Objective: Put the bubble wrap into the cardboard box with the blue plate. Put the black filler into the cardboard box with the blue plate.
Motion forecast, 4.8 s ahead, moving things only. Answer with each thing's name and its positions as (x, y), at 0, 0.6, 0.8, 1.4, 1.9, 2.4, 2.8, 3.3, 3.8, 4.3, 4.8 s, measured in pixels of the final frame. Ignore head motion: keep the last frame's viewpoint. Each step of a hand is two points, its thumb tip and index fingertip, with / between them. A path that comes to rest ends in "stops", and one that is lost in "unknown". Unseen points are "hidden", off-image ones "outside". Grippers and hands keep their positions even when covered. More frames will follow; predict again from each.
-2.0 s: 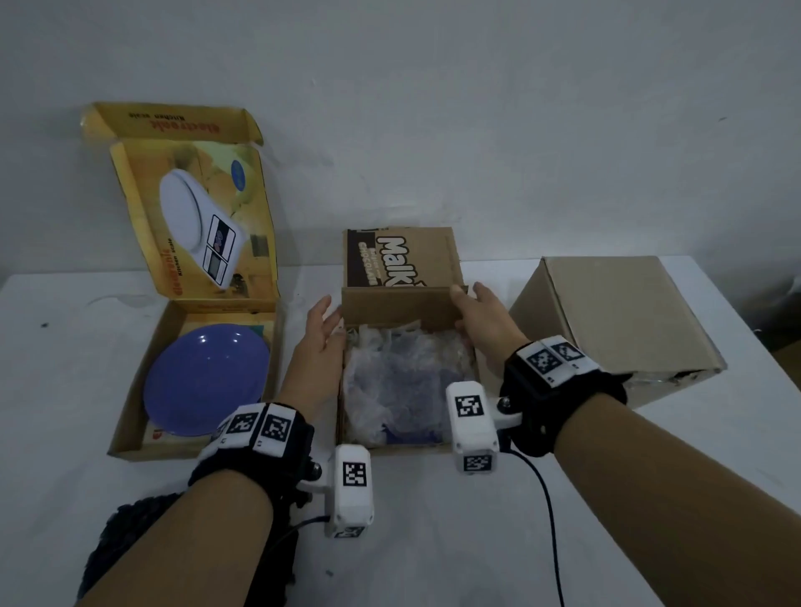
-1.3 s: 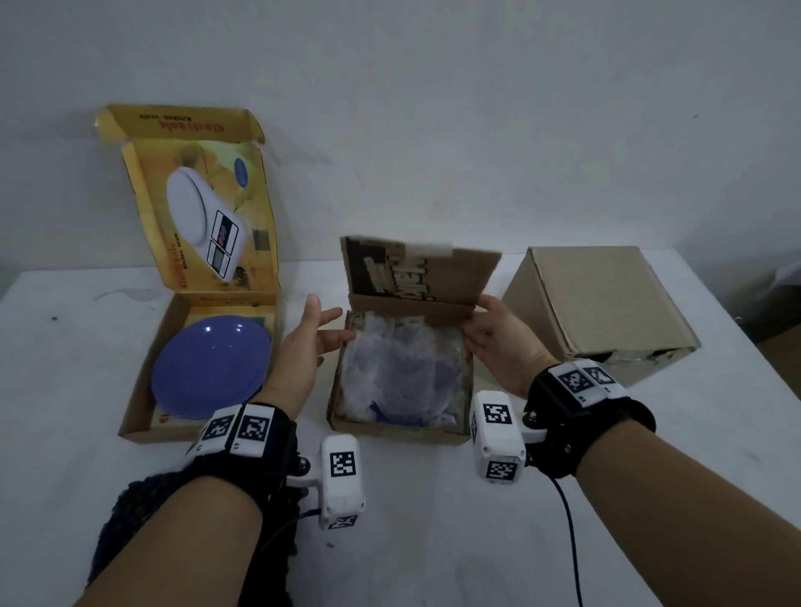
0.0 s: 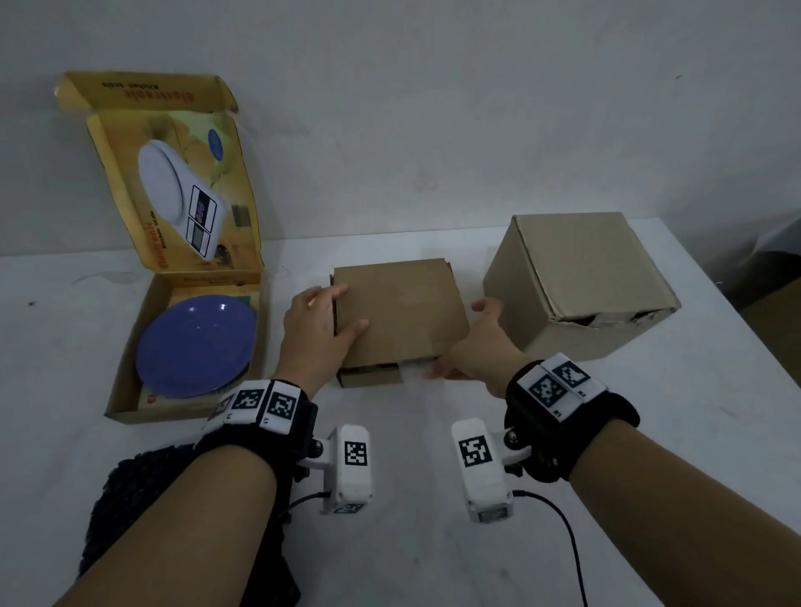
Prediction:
black filler piece: hidden hidden hidden hidden hidden hidden hidden (164, 483) (164, 437) (187, 399) (216, 332)
left hand: (363, 317)/(345, 285) (391, 325)/(369, 293) (398, 330)/(368, 289) (395, 333)/(360, 282) (394, 326)/(355, 276) (288, 319)/(293, 305) (142, 386)/(144, 347) (126, 403)/(137, 357) (143, 383)/(139, 339) (152, 371)/(149, 334) (180, 355)/(174, 321)
right hand: (427, 371)/(462, 304) (418, 377)/(479, 342) (415, 377)/(478, 356) (416, 373)/(467, 326) (401, 375)/(461, 297) (410, 352)/(424, 264) (265, 396)/(237, 365) (169, 505)/(192, 457) (205, 432)/(193, 428) (195, 422)/(225, 359) (206, 341)/(227, 337)

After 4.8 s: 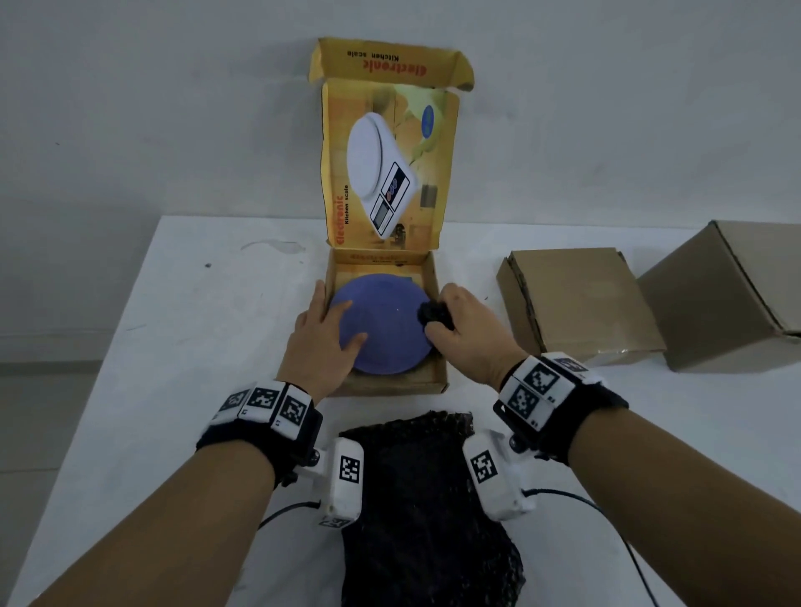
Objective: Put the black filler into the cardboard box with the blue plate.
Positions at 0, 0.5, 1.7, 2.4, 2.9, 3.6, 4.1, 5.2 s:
black filler piece: (434, 314) (414, 365) (424, 372) stops
black filler piece: (413, 463) (413, 463) (406, 462) (435, 298) (411, 233) (420, 271) (415, 265) (413, 265)
black filler piece: hidden hidden hidden (423, 465) (423, 465) (423, 465) (423, 465) (424, 312)
left hand: (363, 331)/(349, 297) (362, 340)/(345, 300) (349, 346)/(335, 307) (363, 334)/(345, 294) (364, 324)/(341, 281) (345, 321)/(338, 286) (348, 317)/(340, 286) (341, 328)/(339, 301)
right hand: (425, 322)/(441, 320) (441, 369)/(444, 385) (407, 472)/(404, 439) (430, 322)/(452, 272) (433, 278)/(419, 238) (429, 281)/(430, 282) (422, 307)/(414, 298) (480, 266)/(457, 256)

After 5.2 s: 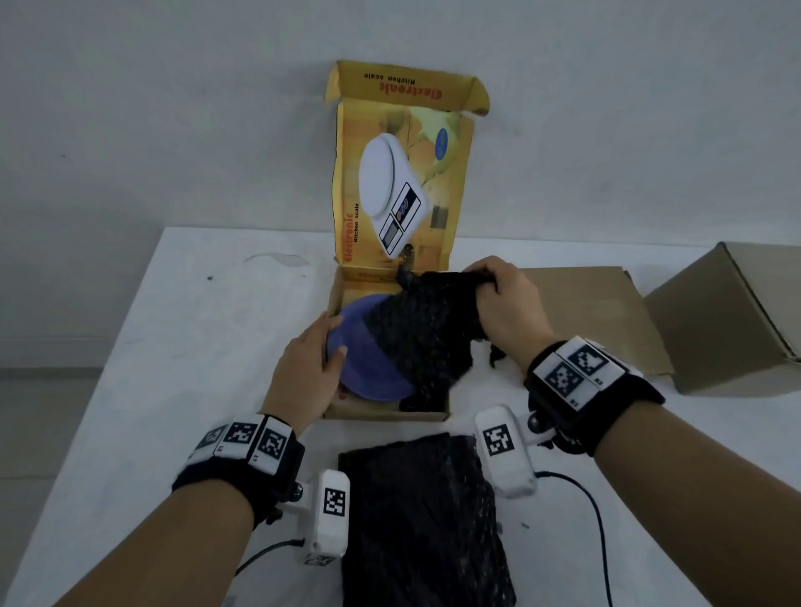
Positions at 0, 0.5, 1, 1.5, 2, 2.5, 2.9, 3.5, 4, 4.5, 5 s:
black filler piece: (425, 329) (397, 317) (390, 267) (352, 284) (353, 288) (353, 288) (353, 288) (353, 288) (353, 288) (353, 288) hidden
black filler piece: hidden (361, 342) (364, 344) (362, 356) (375, 380) (366, 400) (364, 406) (357, 411) stops
black filler piece: (419, 507) (419, 507) (419, 507) (419, 507) (419, 507) (419, 507) (419, 507) (419, 507) (414, 513) (434, 269) (360, 286)
left hand: (341, 344)/(340, 316) (340, 343)/(328, 343) (359, 345)/(350, 320) (364, 354)/(342, 370) (344, 381)/(370, 374) (336, 385)/(358, 384) (352, 390)/(352, 392) (362, 355)/(357, 339) (334, 348)/(319, 303) (331, 355)/(320, 315) (335, 345)/(325, 280)
right hand: (484, 285)/(460, 274) (459, 290)/(415, 278) (411, 271)/(404, 264) (393, 296)/(350, 286) (438, 331)/(448, 311) (438, 332)/(447, 312) (437, 332)/(445, 312) (426, 330)/(445, 306) (409, 484)/(410, 468) (454, 270)/(467, 243) (400, 296)/(378, 302)

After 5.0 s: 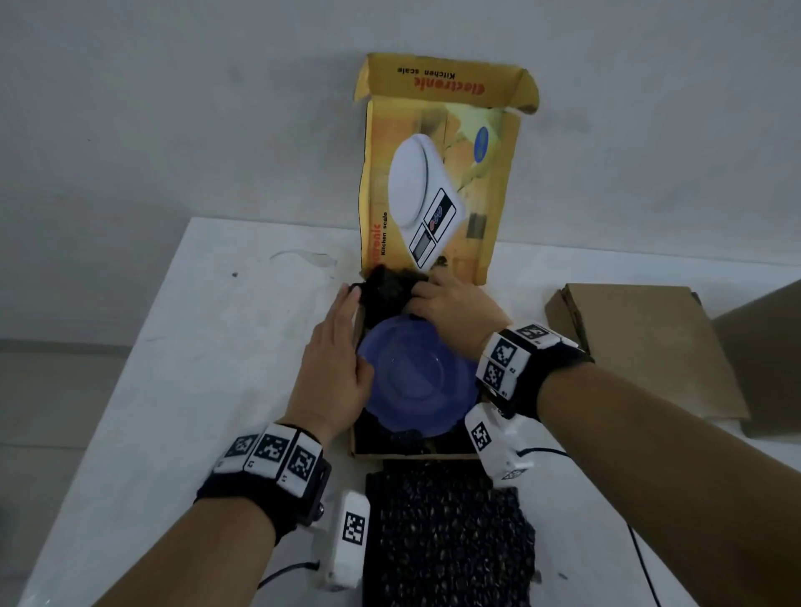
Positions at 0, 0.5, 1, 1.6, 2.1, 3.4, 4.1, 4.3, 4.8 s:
black filler piece: (392, 292) (418, 293) (441, 295) (422, 298) (415, 296) (404, 297) stops
black filler piece: hidden hidden hidden hidden hidden (457, 469) (465, 367) (424, 385) (408, 411)
left hand: (363, 357)/(357, 288) (397, 336)/(407, 302) (407, 327)/(396, 318) (364, 324)/(381, 285) (361, 330)/(377, 294) (360, 362)/(348, 317) (358, 362)/(349, 318) (359, 361)/(350, 318) (353, 357)/(349, 316)
right hand: (436, 307)/(410, 311) (456, 307)/(456, 275) (525, 280)/(500, 277) (485, 332)/(459, 303) (478, 311)/(461, 295) (455, 514)/(473, 477) (470, 350)/(485, 338) (461, 394)/(450, 379) (449, 432)/(426, 410)

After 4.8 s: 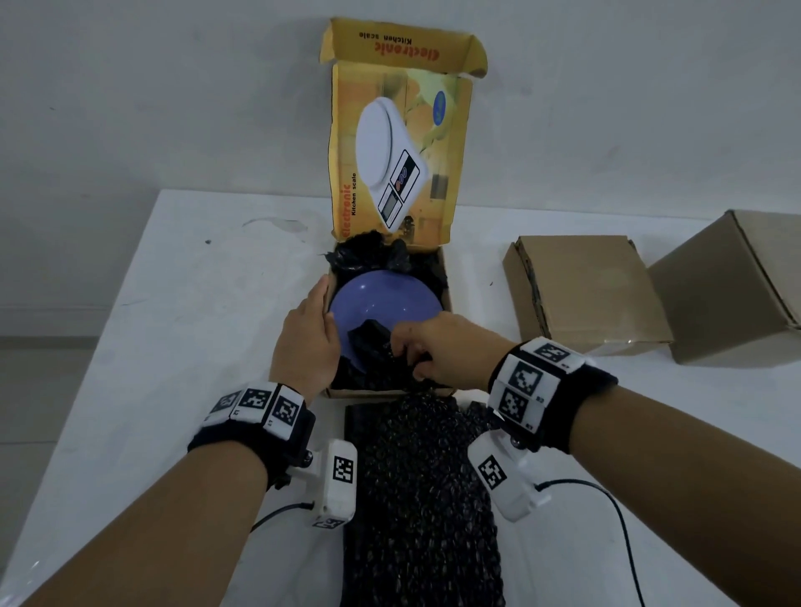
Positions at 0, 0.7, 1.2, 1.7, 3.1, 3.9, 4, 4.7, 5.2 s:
black filler piece: (379, 352) (377, 376) (360, 378) (370, 382) stops
black filler piece: hidden hidden hidden hidden hidden (442, 409) (448, 374) (433, 377) (430, 379)
right hand: (417, 368)/(395, 351) (397, 371)/(399, 361) (389, 372)/(366, 381) (408, 334)/(391, 288) (438, 285)/(430, 281) (438, 420)/(415, 409) (454, 358)/(439, 346) (448, 366)/(436, 372) (447, 368)/(433, 375)

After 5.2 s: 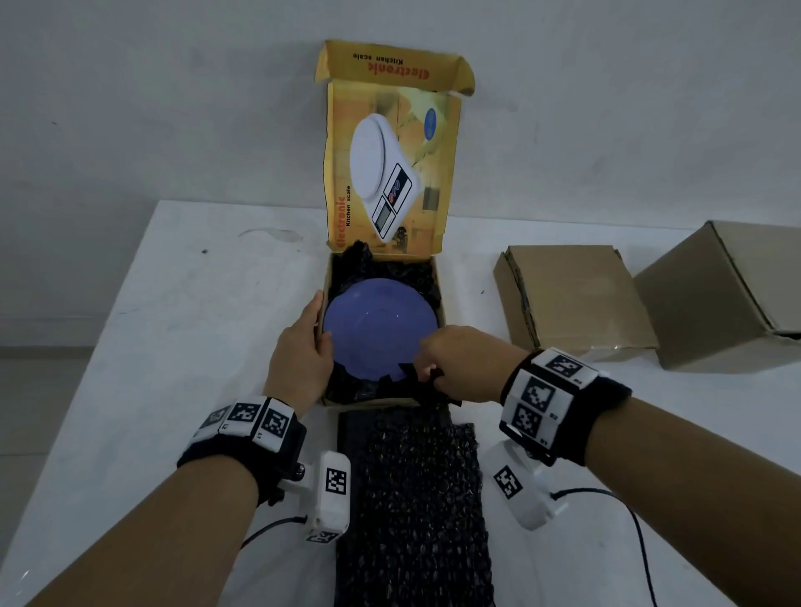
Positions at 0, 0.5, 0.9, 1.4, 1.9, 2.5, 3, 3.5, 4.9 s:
black filler piece: (423, 384) (423, 382) (411, 377) (408, 381) (420, 373) (430, 371) (421, 376) (433, 362) hidden
black filler sheet: (417, 516) (417, 516) (417, 516) (417, 516) (417, 516) (417, 516) (417, 516) (419, 495) (371, 330)
right hand: (439, 374)/(426, 380) (427, 373)/(428, 380) (410, 367)/(405, 368) (400, 409)/(391, 381) (430, 364)/(418, 353) (438, 352)/(439, 363) (430, 369)/(421, 361) (411, 452)/(407, 432) (369, 363)/(367, 351)

